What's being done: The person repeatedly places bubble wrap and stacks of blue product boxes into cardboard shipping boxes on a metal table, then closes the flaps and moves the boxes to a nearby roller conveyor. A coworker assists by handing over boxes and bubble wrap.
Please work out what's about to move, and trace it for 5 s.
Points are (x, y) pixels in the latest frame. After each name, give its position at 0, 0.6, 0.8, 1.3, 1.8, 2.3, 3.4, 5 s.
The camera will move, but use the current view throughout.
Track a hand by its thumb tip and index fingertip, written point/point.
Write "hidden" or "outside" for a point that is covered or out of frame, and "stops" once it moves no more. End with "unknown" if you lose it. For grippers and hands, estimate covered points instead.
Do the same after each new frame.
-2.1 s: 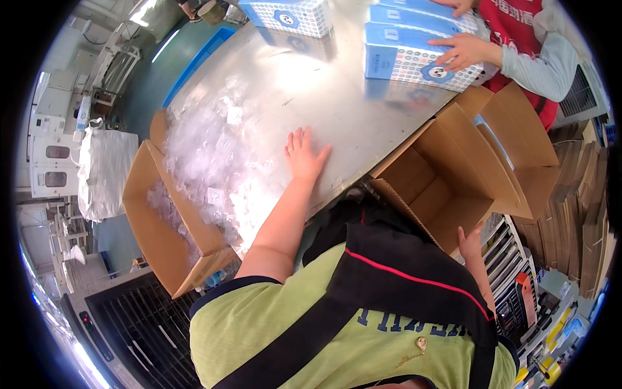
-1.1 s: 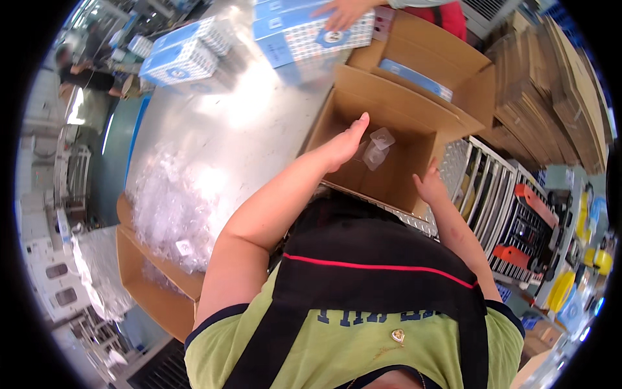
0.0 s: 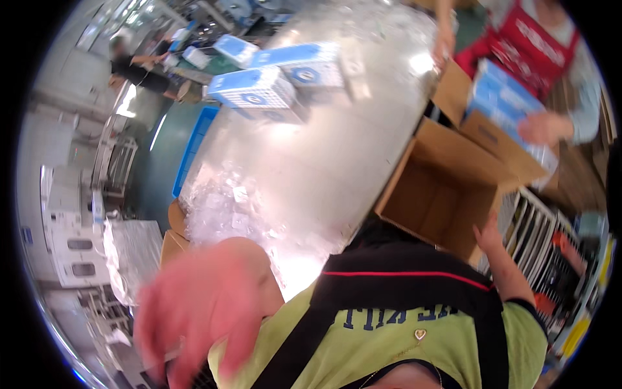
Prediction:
blue and white tissue pack: (251, 89) (247, 93) (292, 152) (298, 167) (293, 171) (274, 162) (447, 230) (391, 203)
blue and white tissue pack: (299, 66) (270, 68) (253, 111) (260, 133) (254, 142) (232, 134) (453, 193) hidden
blue and white tissue pack: (236, 50) (236, 50) (236, 50) (249, 73) (256, 72) (319, 107) (464, 160) hidden
blue and white tissue pack: (196, 57) (196, 57) (196, 57) (196, 57) (196, 57) (196, 57) (196, 57) (267, 68)
blue and white tissue pack: hidden hidden hidden hidden hidden hidden (217, 58) (237, 82)
blue and white tissue pack: hidden hidden hidden hidden hidden hidden (197, 61) (222, 82)
left hand: (256, 319)/(202, 337) (307, 101)/(292, 90) (333, 189)/(327, 141) (342, 186)/(333, 141) (352, 180)/(341, 138) (319, 168)/(303, 132) (411, 162)/(415, 156) (248, 80)/(226, 86)
right hand: (474, 226)/(491, 210) (346, 77)/(346, 53) (345, 118)/(340, 92) (268, 88)/(267, 68) (270, 84)/(270, 63) (384, 83)/(372, 65) (521, 201)/(515, 193) (285, 76)/(312, 66)

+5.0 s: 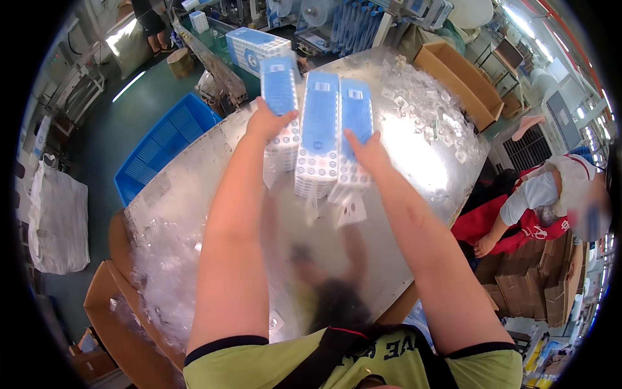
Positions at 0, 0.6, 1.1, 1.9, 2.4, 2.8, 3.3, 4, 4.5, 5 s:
brown cardboard shipping box: (408, 313) (408, 313) (408, 313) (408, 313) (408, 313) (408, 313) (408, 313) (482, 347) (506, 354) (487, 362)
blue and white tissue pack: (356, 131) (346, 223) (381, 213) (469, 308) (480, 308) (455, 299) (456, 301) (465, 314) (465, 314) hidden
blue and white tissue pack: (319, 131) (349, 267) (380, 267) (460, 332) (479, 334) (457, 326) (457, 326) (462, 335) (462, 335) hidden
blue and white tissue pack: (280, 105) (353, 309) (373, 311) (440, 347) (450, 348) (425, 341) (421, 340) (422, 345) hidden hidden
left hand: (296, 112)/(259, 97) (368, 321)/(375, 329) (310, 231)/(317, 219) (424, 295)/(420, 297) (442, 332)/(467, 295) (411, 327)/(432, 290) (410, 323)/(429, 289) (415, 271)/(404, 256) (431, 318)/(442, 283) (438, 327)/(435, 309)
right hand: (346, 137)/(372, 138) (405, 246)/(399, 203) (452, 254)/(439, 241) (491, 321)/(490, 313) (459, 337)/(481, 313) (464, 322)/(483, 307) (440, 325)/(460, 308) (465, 358)/(480, 351) (484, 320)/(501, 311) (450, 350)/(460, 342)

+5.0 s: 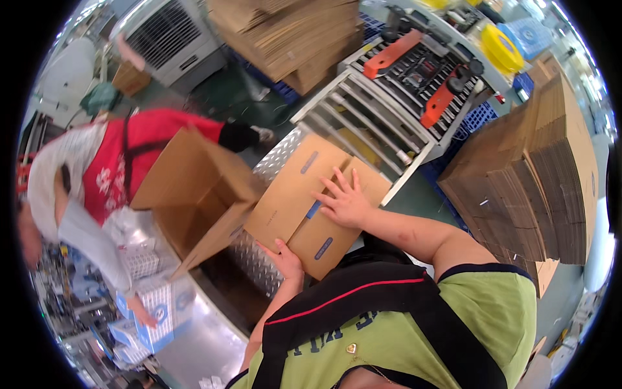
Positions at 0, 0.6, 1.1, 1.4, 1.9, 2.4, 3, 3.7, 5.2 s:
brown cardboard shipping box: (316, 204) (423, 57) (458, 67) (458, 67) (458, 67) (458, 67) hidden hidden hidden
brown cardboard shipping box: (575, 160) (575, 160) (575, 160) (580, 165) (561, 194) (324, 260) (294, 240) (306, 245) (298, 212)
left hand: (278, 240)/(258, 239) (372, 96)/(349, 93) (327, 223)/(323, 227) (333, 195)/(332, 193) (389, 258)/(389, 225) (252, 328)/(241, 322) (324, 283)/(293, 268) (262, 269)/(231, 261) (261, 271)/(263, 267)
right hand: (323, 209)/(314, 192) (397, 83)/(391, 75) (480, 123)/(478, 121) (572, 195)/(586, 187) (496, 262)/(504, 260) (342, 249)/(333, 247) (334, 267)/(339, 251) (320, 234)/(291, 216) (342, 190)/(345, 165)

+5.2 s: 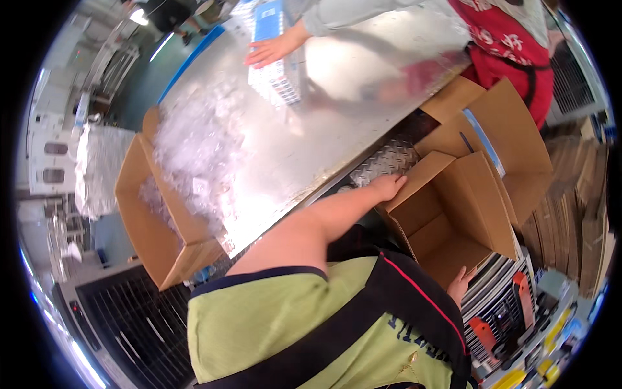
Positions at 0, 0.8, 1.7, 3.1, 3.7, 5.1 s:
brown cardboard shipping box: (447, 219) (443, 192) (431, 188) (421, 186) (431, 191) (431, 191)
blue and white tissue pack: hidden hidden hidden (332, 11) (336, 15) (296, 69)
blue and white tissue pack: hidden hidden hidden outside outside (289, 99)
blue and white tissue pack: hidden hidden hidden hidden outside (284, 39)
left hand: (405, 179)/(402, 176) (288, 157)/(277, 136) (215, 122)/(220, 113) (333, 143)/(325, 116) (309, 12)/outside (344, 130)/(347, 81)
right hand: (464, 265)/(476, 266) (451, 235)/(479, 231) (447, 233)/(472, 226) (442, 232)/(469, 225) (361, 42)/(375, 11) (373, 50)/(352, 25)

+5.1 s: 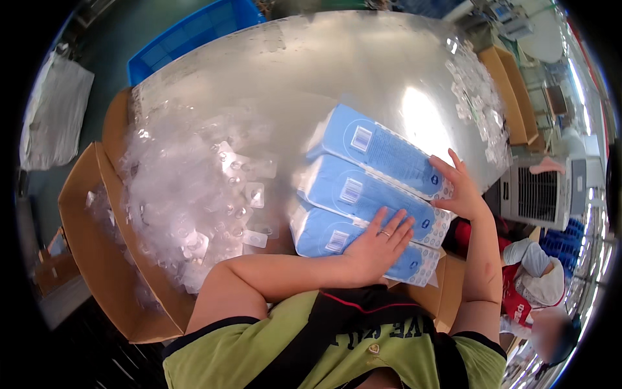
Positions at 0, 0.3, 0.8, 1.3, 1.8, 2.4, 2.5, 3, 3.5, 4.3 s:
blue and white tissue pack: (374, 199) (375, 198) (481, 317) (417, 298) (409, 291) (404, 290) (404, 290) (404, 290) (404, 290) hidden
blue and white tissue pack: (362, 248) (360, 245) (450, 348) (397, 319) (392, 311) (391, 299) (391, 299) (391, 299) (391, 299) hidden
blue and white tissue pack: (382, 153) (404, 160) (525, 306) (446, 290) (433, 279) (424, 279) (424, 279) (424, 279) (424, 279) hidden
blue and white tissue pack: hidden (402, 61) (402, 61) (402, 61) (402, 61) (420, 74) (433, 78) (439, 166) (450, 171) (377, 204)
blue and white tissue pack: hidden hidden hidden hidden (429, 25) (429, 25) (429, 25) (401, 29) (412, 197) (354, 252)
blue and white tissue pack: hidden hidden hidden hidden hidden outside outside outside outside (376, 96)
left hand: (387, 277)/(411, 234) (287, 120)/(289, 103) (456, 228)/(463, 214) (403, 238)/(401, 236) (379, 287)/(412, 264) (406, 97)/(403, 48) (411, 117)/(413, 69) (385, 49)/(410, 20) (379, 212)/(413, 201) (376, 278)/(397, 231)
right hand: (437, 192)/(436, 152) (454, 202)/(436, 193) (498, 346)/(500, 332) (440, 322)/(433, 316) (388, 317)/(418, 296) (413, 266)/(426, 248) (429, 237)/(443, 221) (428, 189)/(461, 177) (448, 206)/(475, 173) (426, 149)/(436, 112)

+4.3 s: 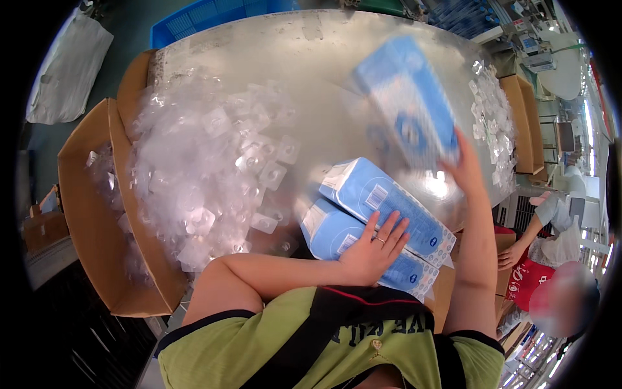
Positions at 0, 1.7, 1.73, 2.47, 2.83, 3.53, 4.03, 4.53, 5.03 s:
brown cardboard shipping box: (442, 292) (442, 292) (442, 292) (431, 362) (430, 360) (422, 382) outside outside outside
blue and white tissue pack: (389, 206) (398, 293) (398, 294) (399, 317) (399, 317) hidden hidden hidden hidden
blue and white tissue pack: (364, 251) (382, 313) (381, 313) (386, 333) hidden hidden hidden hidden hidden
blue and white tissue pack: (408, 102) (431, 300) (431, 301) (424, 327) (424, 327) hidden hidden hidden hidden
left hand: (377, 279)/(405, 236) (390, 280)/(418, 260) (394, 278)/(417, 255) (374, 332)/(396, 315) (398, 295)/(415, 270) (405, 339)/(409, 324) (408, 356)/(414, 346) (354, 291)/(353, 285) (379, 349)/(387, 345)
right hand: (441, 161)/(455, 127) (389, 312)/(413, 303) (390, 313)/(413, 304) (395, 323)/(410, 318) (408, 334)/(420, 336) (402, 351)/(409, 349) (409, 371)/(412, 370) outside outside

